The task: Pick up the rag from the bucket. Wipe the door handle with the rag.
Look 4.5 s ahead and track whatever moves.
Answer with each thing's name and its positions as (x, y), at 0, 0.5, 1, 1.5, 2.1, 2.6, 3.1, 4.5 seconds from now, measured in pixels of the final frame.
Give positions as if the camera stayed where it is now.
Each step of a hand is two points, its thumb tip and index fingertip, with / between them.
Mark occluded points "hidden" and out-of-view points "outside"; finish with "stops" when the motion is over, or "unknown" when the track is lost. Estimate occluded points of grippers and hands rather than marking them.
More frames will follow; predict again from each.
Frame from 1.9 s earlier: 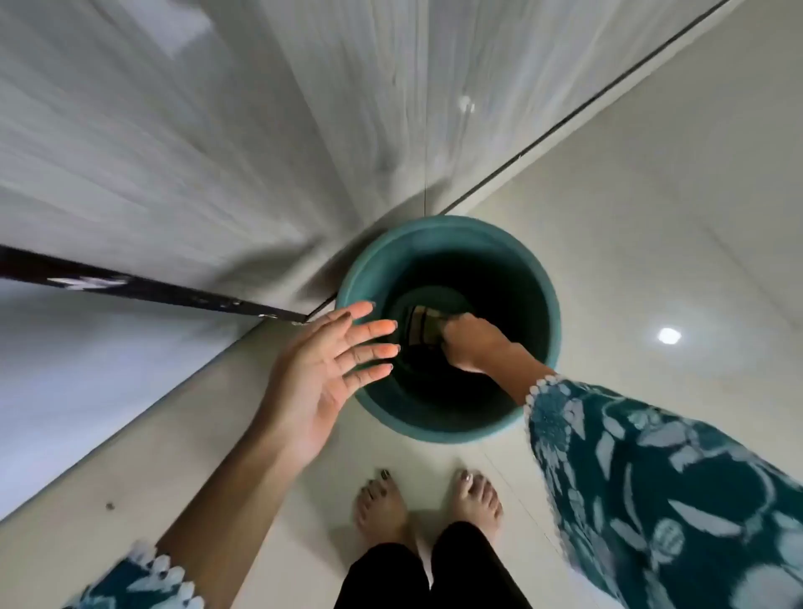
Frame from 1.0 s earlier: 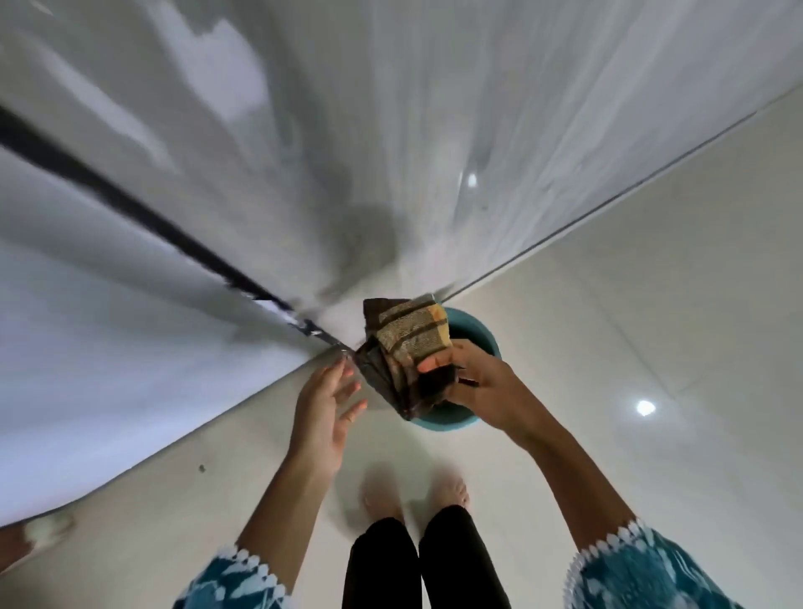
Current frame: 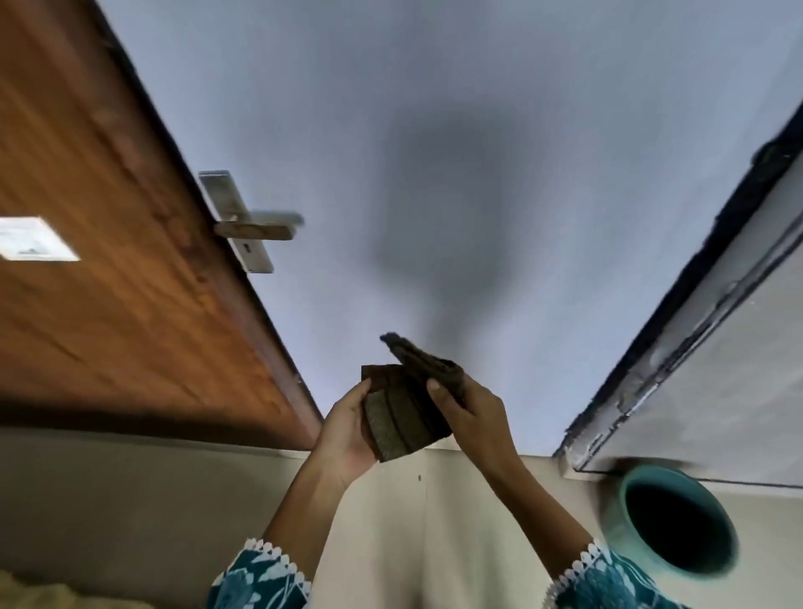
brown plaid rag: (406, 402) (314, 354) (277, 298) (273, 222) (250, 224) (252, 219) (283, 219) (285, 261)
left hand: (374, 379)/(403, 381) (310, 340)/(318, 328) (285, 289)/(284, 274) (176, 207)/(176, 179) (148, 190)/(119, 155) (158, 194)/(124, 161) (165, 193)/(126, 163) (147, 196)/(117, 158)
right hand: (431, 380)/(422, 363) (338, 384)/(306, 341) (266, 274)/(261, 278) (262, 212)/(270, 193) (205, 220)/(215, 230) (218, 238)/(210, 238) (252, 223)/(247, 225) (295, 254)/(294, 227)

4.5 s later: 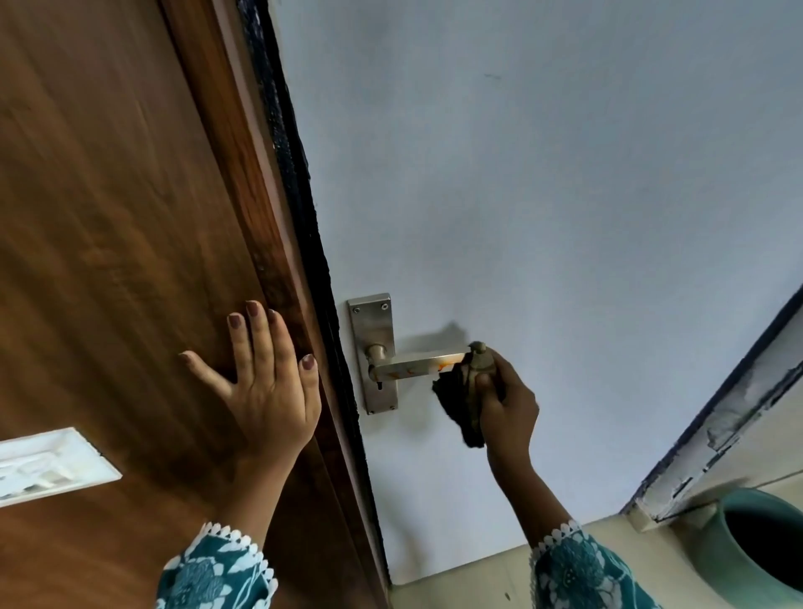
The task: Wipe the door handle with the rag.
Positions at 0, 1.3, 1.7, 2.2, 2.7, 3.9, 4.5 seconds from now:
brown plaid rag: (463, 392) (375, 421) (356, 409) (357, 413) (494, 384) (391, 386) (379, 382)
left hand: (303, 350)/(273, 305) (314, 363)/(283, 318) (313, 363)/(285, 320) (308, 368)/(287, 325) (315, 356)/(286, 312) stops
right hand: (487, 380)/(477, 346) (394, 400)/(382, 377) (348, 395)/(349, 369) (358, 386)/(345, 371) (504, 373)/(513, 344) (383, 396)/(393, 370) (369, 388)/(380, 368)

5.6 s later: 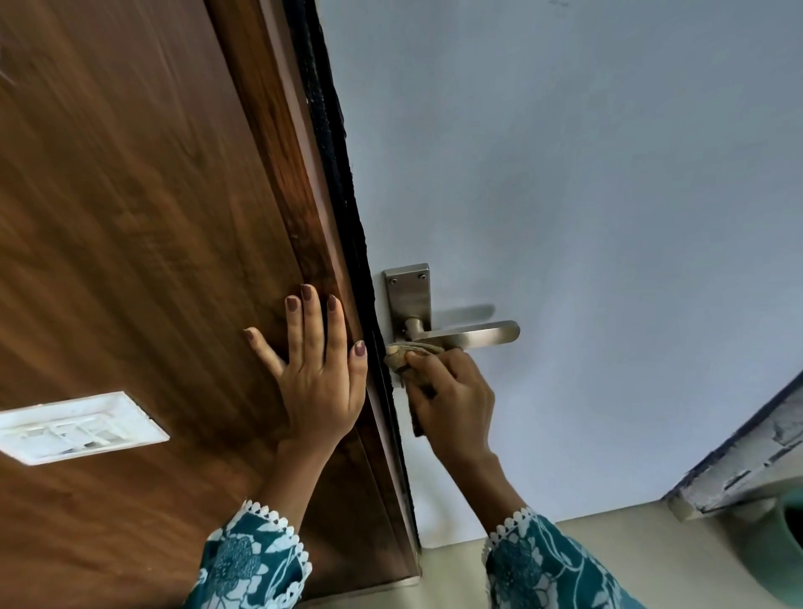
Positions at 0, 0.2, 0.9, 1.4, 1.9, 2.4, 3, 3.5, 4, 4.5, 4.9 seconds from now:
brown plaid rag: (409, 370) (456, 367) (414, 303) (410, 335) (421, 337) (461, 329) (436, 334) (427, 377) (483, 368) (539, 329) (541, 368)
left hand: (356, 335)/(331, 292) (355, 337)/(331, 293) (355, 342)/(327, 292) (346, 338)/(326, 291) (345, 337)/(327, 291) (347, 337)/(327, 291) (346, 337)/(327, 292) (349, 337)/(328, 293) (348, 338)/(327, 295) (354, 340)/(325, 292) (504, 368)/(485, 333)
right hand: (409, 370)/(413, 359) (447, 369)/(454, 348) (419, 324)/(411, 314) (408, 365)/(412, 306) (408, 351)/(423, 308) (442, 333)/(448, 307) (430, 341)/(442, 305) (459, 338)/(457, 334) (513, 329)/(500, 332) (550, 301)/(549, 306) (560, 318)/(536, 333)

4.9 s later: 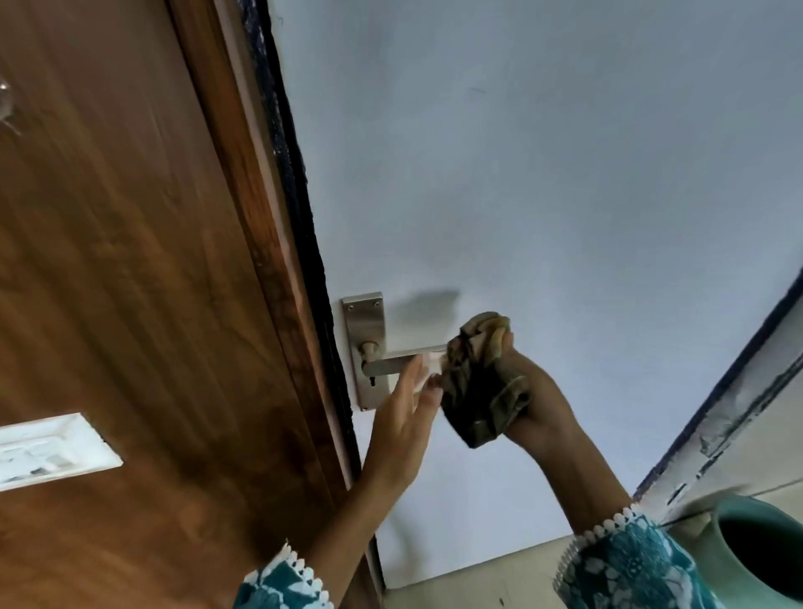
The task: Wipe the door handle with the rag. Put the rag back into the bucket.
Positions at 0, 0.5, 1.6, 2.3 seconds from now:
brown plaid rag: (481, 380) (490, 401) outside outside
left hand: (445, 378)/(433, 350) (475, 379)/(488, 368) outside outside
right hand: (495, 337)/(475, 349) (518, 346)/(503, 339) outside outside

